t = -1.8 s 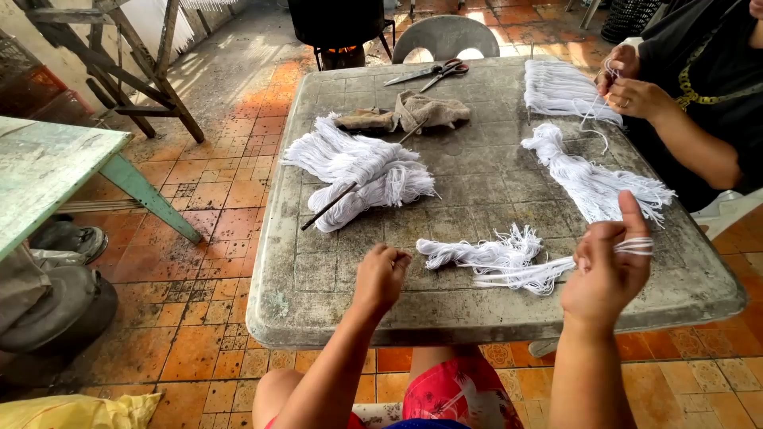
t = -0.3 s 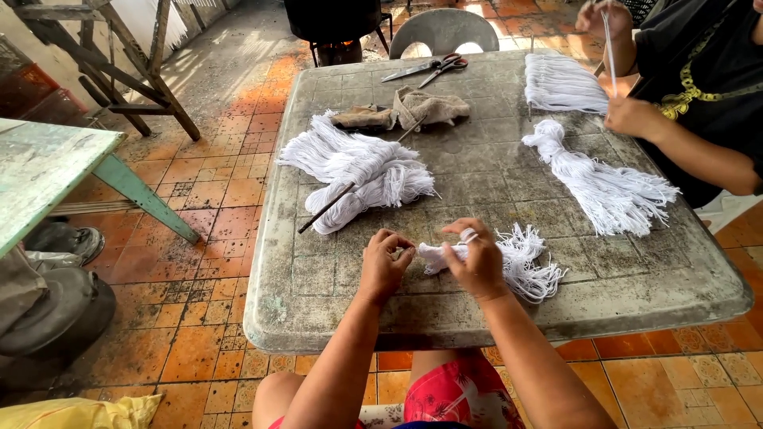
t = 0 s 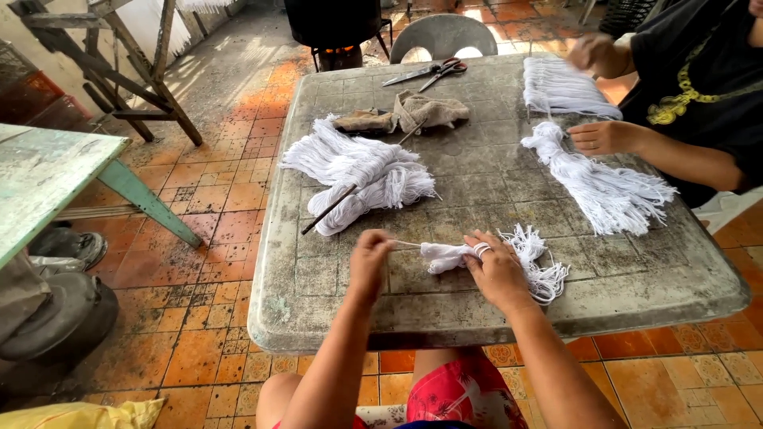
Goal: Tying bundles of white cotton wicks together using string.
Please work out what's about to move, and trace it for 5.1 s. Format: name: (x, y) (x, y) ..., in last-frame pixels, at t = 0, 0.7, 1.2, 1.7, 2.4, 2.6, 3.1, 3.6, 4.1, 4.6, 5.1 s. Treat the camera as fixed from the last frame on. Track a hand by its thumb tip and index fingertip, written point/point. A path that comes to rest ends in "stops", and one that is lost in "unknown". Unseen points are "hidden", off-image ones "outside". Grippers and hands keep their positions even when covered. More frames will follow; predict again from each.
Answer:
looped bunch of white cotton wicks: (484, 250) (430, 271) (439, 270) (441, 272) (452, 310) (450, 311) (450, 314) (475, 315) (441, 297) (449, 300) (450, 289)
single white cotton wick: (405, 244) (375, 300) (401, 270) (399, 274) (377, 274) (380, 276) (382, 278) (385, 272) (343, 297) (352, 300) (418, 296)
left hand: (396, 244)/(394, 245) (372, 283)/(373, 281) (395, 279)/(396, 275) (387, 272)/(395, 277) (298, 281)/(298, 282) (307, 272)/(307, 268) (326, 292)/(323, 292) (310, 287)/(309, 286) (423, 301)/(423, 278) (424, 318)/(429, 315) (413, 297)/(411, 293)
right hand: (464, 257)/(466, 238) (394, 288)/(392, 274) (405, 271)/(403, 269) (412, 269)/(407, 273) (467, 265)/(463, 271) (471, 264)/(465, 268) (470, 264)/(464, 264) (492, 265)/(488, 262) (411, 295)/(407, 293) (416, 302)/(420, 314) (423, 287)/(421, 288)

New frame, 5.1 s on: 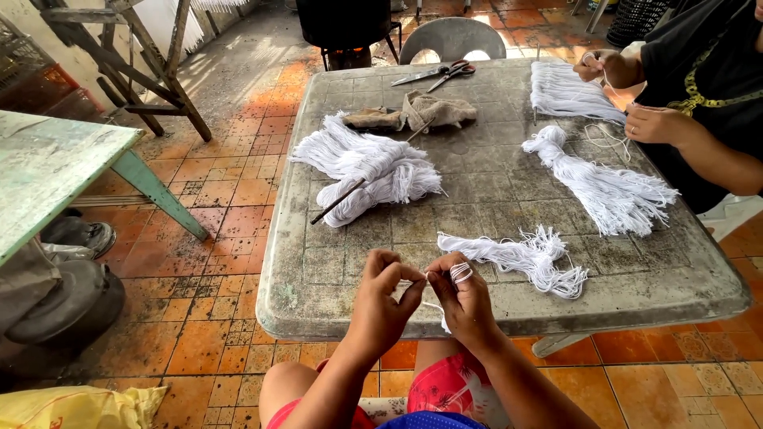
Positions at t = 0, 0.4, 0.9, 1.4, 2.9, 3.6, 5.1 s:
looped bunch of white cotton wicks: (458, 276) (458, 278) (461, 281) (522, 240) (447, 293) (461, 300) (435, 295)
single white cotton wick: hidden hidden hidden hidden (406, 275) (398, 267) (344, 296)
left hand: (421, 285)/(419, 280) (420, 280)/(415, 284) (443, 291)/(442, 297) (432, 227)/(432, 229) (367, 287)/(370, 302) (340, 254)/(339, 249) (414, 298)/(415, 275)
right hand: (431, 274)/(429, 276) (432, 274)/(430, 278) (420, 295)/(492, 212) (490, 239)/(497, 223) (451, 259)/(450, 262) (473, 253)/(466, 256) (404, 297)/(402, 292)

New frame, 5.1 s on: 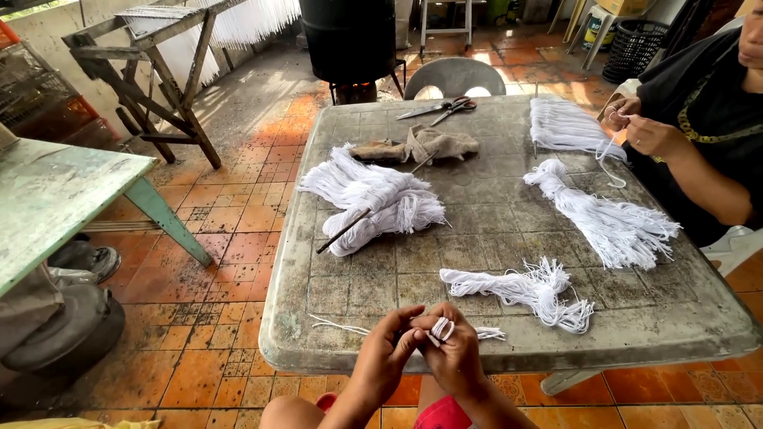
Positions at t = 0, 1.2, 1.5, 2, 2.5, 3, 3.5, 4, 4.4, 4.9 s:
looped bunch of white cotton wicks: (445, 329) (454, 315) (456, 314) (432, 341) (567, 281) (510, 289) (495, 295) (444, 325) (464, 328) (462, 330)
single white cotton wick: (353, 329) (417, 315) (420, 312) hidden hidden hidden hidden hidden hidden hidden
single white cotton wick: hidden hidden hidden hidden hidden (432, 286) (256, 284) (413, 311) (392, 292) (427, 331)
left hand: (424, 331)/(424, 308) (413, 319)/(412, 321) (416, 318)/(413, 324) (429, 329)/(422, 330) (443, 296)/(441, 296) (420, 284)/(420, 287) (331, 285)/(326, 289) (402, 319)/(395, 333) (308, 298)/(300, 296) (388, 361)/(384, 359)
right hand: (414, 331)/(411, 325) (423, 314)/(424, 313) (429, 313)/(427, 317) (410, 374)/(400, 352) (545, 260)/(554, 246) (486, 295)/(490, 274) (459, 292)/(457, 286) (435, 288)/(427, 300) (478, 287)/(470, 293) (487, 292)/(484, 294)

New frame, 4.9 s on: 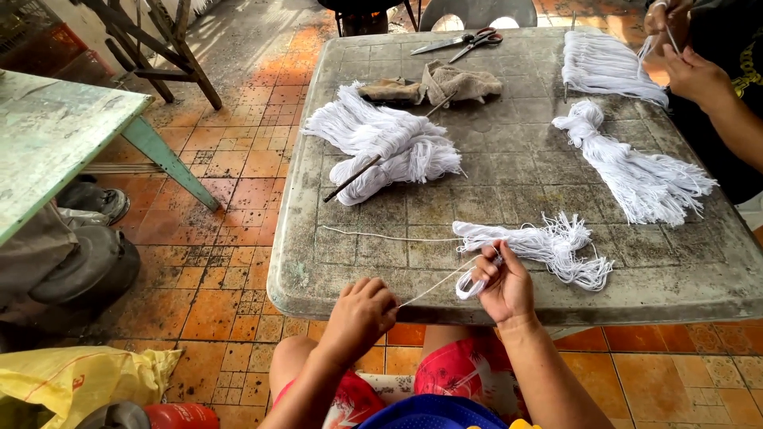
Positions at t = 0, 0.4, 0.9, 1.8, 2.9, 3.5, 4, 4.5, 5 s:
looped bunch of white cotton wicks: (472, 281) (471, 286) (499, 278) (462, 274) (456, 271) (556, 254) (523, 242) (534, 239) (462, 255)
single white cotton wick: (436, 281) (404, 246) (411, 237) (350, 274) (429, 265) hidden hidden hidden hidden
single white cotton wick: hidden hidden hidden hidden hidden hidden hidden (249, 235) (417, 249)
tangled white cotton wick: hidden hidden hidden hidden hidden hidden hidden (248, 238) (413, 248)
left hand: (396, 309)/(391, 307) (347, 236)/(344, 238) (344, 236)/(339, 237) (426, 283)/(427, 280) (418, 269)/(418, 272) (451, 266)/(445, 270) (459, 247)/(451, 246) (219, 221)/(226, 225) (413, 250)/(414, 255)
right hand: (502, 244)/(498, 246) (489, 247)/(482, 243) (521, 243)/(523, 242) (423, 279)/(423, 279) (460, 257)/(455, 265) (656, 214)/(654, 175) (501, 248)/(506, 222) (511, 243)/(522, 219) (422, 255)/(424, 247)

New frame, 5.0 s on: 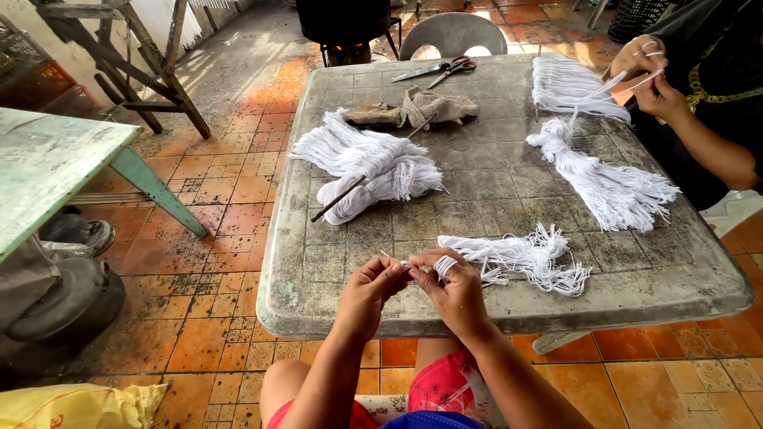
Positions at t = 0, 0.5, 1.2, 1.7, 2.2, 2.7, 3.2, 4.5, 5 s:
looped bunch of white cotton wicks: (447, 267) (451, 271) (454, 271) (486, 278) (525, 288) (472, 302) (475, 311) (449, 288) (454, 284)
single white cotton wick: (404, 263) (417, 258) (420, 260) (451, 275) (488, 293) (421, 274) (398, 280) (391, 299) (419, 290)
tangled white cotton wick: (401, 263) (405, 271) (410, 282) (301, 270) (383, 228) (371, 231) stops
left hand: (401, 265)/(402, 269) (381, 258)/(382, 262) (398, 260)/(399, 264) (268, 207)/(275, 208) (395, 188)/(402, 174) (386, 277)/(390, 281) (324, 280)/(322, 277) (389, 288)/(384, 272) (420, 294)/(421, 295)
right hand: (408, 269)/(411, 261) (436, 258)/(431, 258) (443, 264)/(436, 267) unknown

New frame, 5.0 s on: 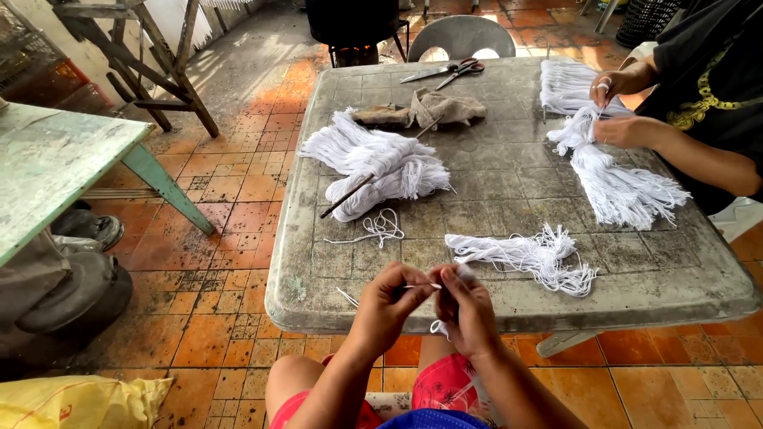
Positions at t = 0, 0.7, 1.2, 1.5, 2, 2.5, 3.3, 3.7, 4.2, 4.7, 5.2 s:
looped bunch of white cotton wicks: (460, 281) (479, 300) (474, 291) (454, 314) (521, 288) (448, 252) (428, 285) (437, 287) (473, 269) (715, 238) (500, 251)
single white cotton wick: (424, 286) (431, 284) (429, 284) (443, 287) hidden hidden hidden hidden hidden hidden hidden
tangled white cotton wick: (379, 228) (379, 228) (379, 228) (379, 228) (379, 228) (394, 257) (379, 248) (392, 277) (396, 238) (390, 234) (384, 230)
left hand: (426, 291)/(427, 291) (424, 285)/(422, 283) (427, 291)/(424, 290) (430, 288)/(430, 287) (402, 264)/(402, 263) (414, 238)/(410, 242) (342, 189)/(357, 192) (398, 244)/(407, 269) (365, 231)/(370, 235) (263, 186)/(274, 190) (401, 174)/(382, 172)
right hand: (441, 280)/(439, 279) (445, 292)/(445, 294) (440, 288)/(436, 283) (469, 275)/(465, 291) (584, 236)/(599, 220) (418, 264)/(414, 241) (397, 279)/(391, 272) (413, 262)/(404, 263) (480, 222)/(468, 227) (708, 174)/(695, 168) (478, 229)/(476, 236)

